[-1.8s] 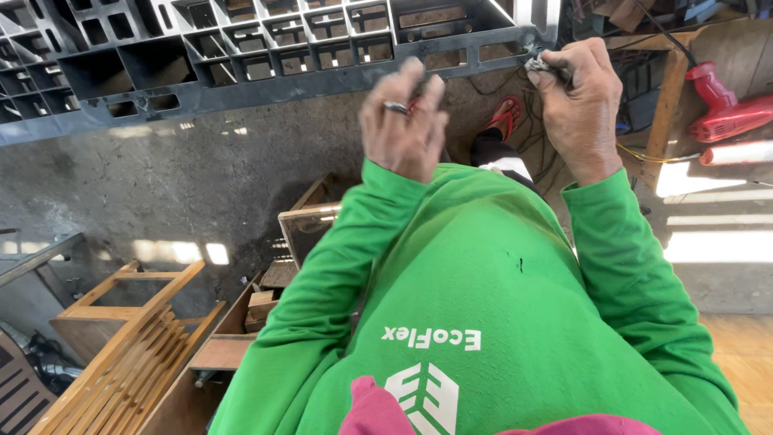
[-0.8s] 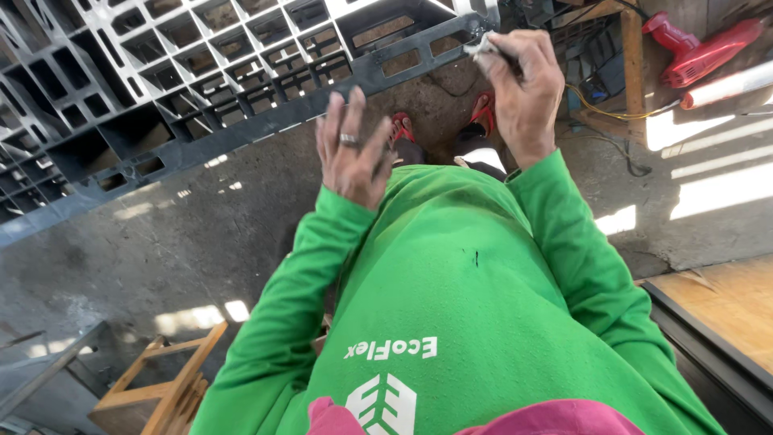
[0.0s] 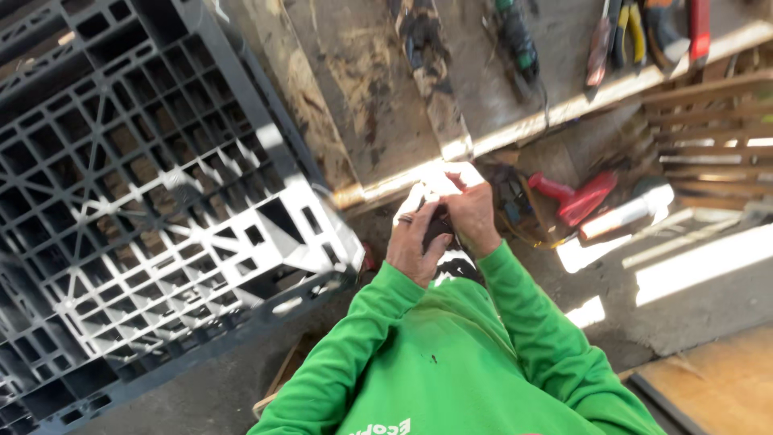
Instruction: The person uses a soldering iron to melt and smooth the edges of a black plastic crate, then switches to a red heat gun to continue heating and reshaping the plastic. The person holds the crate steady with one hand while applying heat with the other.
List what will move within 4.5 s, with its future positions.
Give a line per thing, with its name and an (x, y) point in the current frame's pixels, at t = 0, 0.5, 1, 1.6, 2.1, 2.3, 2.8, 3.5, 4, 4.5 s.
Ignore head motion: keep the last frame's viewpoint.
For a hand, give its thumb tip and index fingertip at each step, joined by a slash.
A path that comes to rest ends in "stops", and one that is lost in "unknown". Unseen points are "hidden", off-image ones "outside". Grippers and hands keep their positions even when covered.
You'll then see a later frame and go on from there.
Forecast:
red heat gun: (580, 198) (580, 198) (580, 198) (580, 198) (636, 244) (661, 240) outside (735, 375) (497, 273) (481, 250)
left hand: (445, 241)/(434, 200) (497, 184)/(482, 153) (549, 195)/(553, 180) (598, 254)/(606, 236) (576, 253)/(579, 229) (564, 254)/(553, 229) (614, 265)/(595, 234) (485, 346)/(491, 339) (322, 231)/(328, 218) (326, 188)/(309, 181)

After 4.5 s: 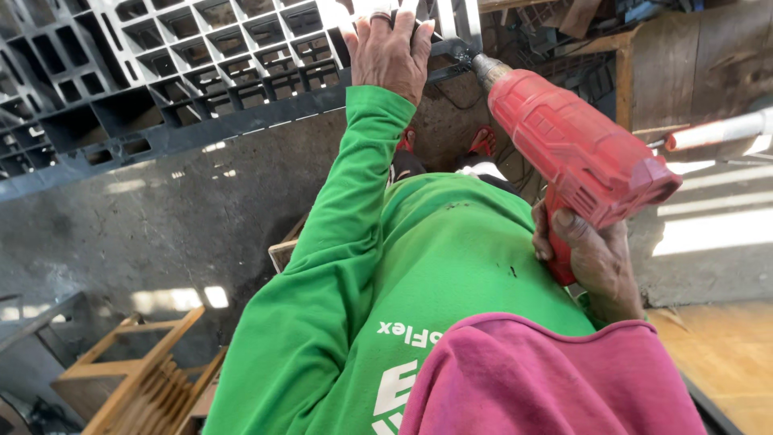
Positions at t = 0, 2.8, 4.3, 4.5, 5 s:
red heat gun: (574, 151) (456, 109) (496, 118) (516, 117) (527, 108)
left hand: (427, 26)/(408, 10) (447, 90)/(413, 25) (439, 76)/(418, 4) (434, 70)/outside (434, 66)/(412, 1)
right hand: (563, 214)/(551, 191) (593, 176)/(571, 159) (508, 213)/(513, 161) (514, 211)/(515, 146) (520, 207)/(523, 142)

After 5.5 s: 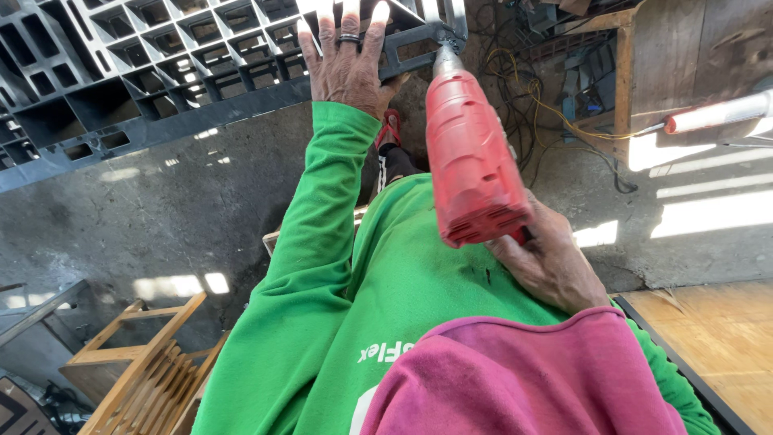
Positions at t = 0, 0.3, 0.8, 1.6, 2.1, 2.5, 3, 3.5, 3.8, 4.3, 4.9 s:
red heat gun: (471, 157) (488, 156) (484, 153) (540, 136) (547, 136) (532, 136) (548, 126) (541, 129) (536, 125) (537, 124) (531, 117)
left hand: (408, 76)/(381, 12) (407, 78)/(382, 15) (406, 77)/(381, 14) (400, 80)/(376, 19) (412, 85)/(393, 28) (415, 80)/(401, 22) (409, 83)/(388, 24) (405, 78)/(381, 16) (411, 77)/(383, 13) (417, 71)/(392, 19) (413, 70)/(383, 20)
right hand: (488, 236)/(491, 205) (496, 230)/(497, 222) (493, 231)/(495, 221) (542, 203)/(520, 200) (552, 205)/(535, 198) (555, 205)/(550, 179) (549, 199)/(534, 188) (543, 200)/(527, 184) (537, 197)/(525, 184) (540, 194)/(531, 174) (538, 185)/(527, 157)

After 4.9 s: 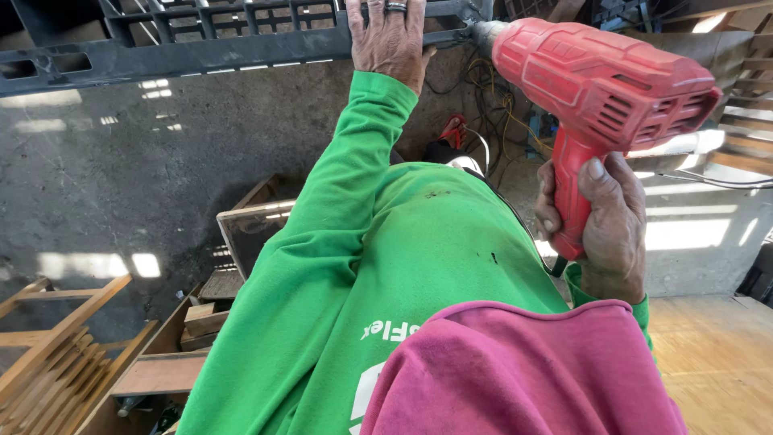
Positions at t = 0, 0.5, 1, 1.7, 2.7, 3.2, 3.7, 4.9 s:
red heat gun: (592, 91) (598, 74) (619, 39) (620, 19) (637, 16) (628, 0) outside (619, 10)
left hand: (434, 44)/outside (429, 48)/outside (432, 49)/outside (434, 43)/outside (436, 39)/outside (421, 37)/outside outside outside
right hand: (596, 161)/(572, 136) (604, 144)/(577, 121) (644, 96)/(599, 90) (659, 6)/(622, 26) (656, 4)/(627, 36) outside/(623, 34) (649, 27)/(610, 24) (589, 88)/(572, 74)

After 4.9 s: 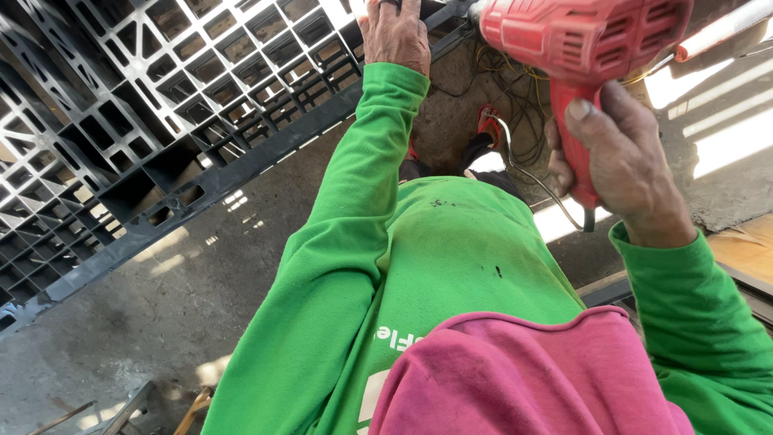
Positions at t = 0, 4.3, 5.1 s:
red heat gun: (577, 42) (613, 0) (637, 10)
left hand: (417, 19)/outside outside (449, 48)/outside
right hand: (578, 111)/(562, 99) (603, 44)/(574, 41) (625, 58)/(586, 54)

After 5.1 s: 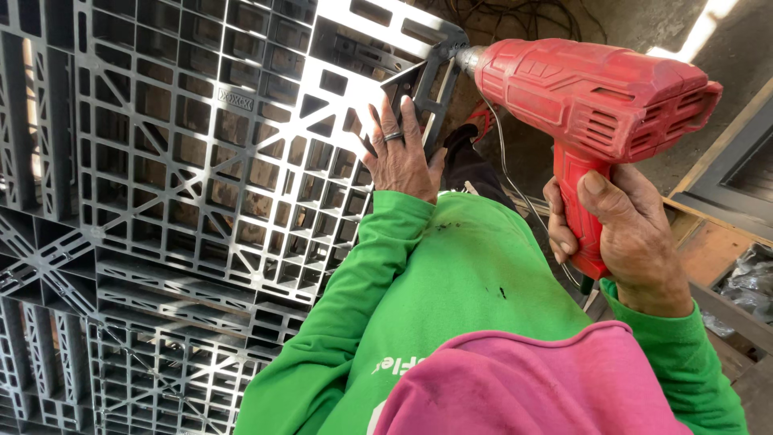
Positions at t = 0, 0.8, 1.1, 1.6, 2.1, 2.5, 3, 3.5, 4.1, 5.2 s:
red heat gun: (586, 106) (586, 97) (589, 94) (588, 92) (588, 88) (595, 89) (596, 86) (598, 86) (596, 88) (601, 109)
right hand: (597, 173)/(563, 153) (594, 164)/(563, 134) (596, 161)/(564, 133) (597, 158)/(563, 130) (596, 156)/(565, 130) (603, 155)/(570, 126) (604, 153)/(573, 121) (607, 150)/(574, 119) (606, 152)/(573, 121) (629, 167)/(575, 193)

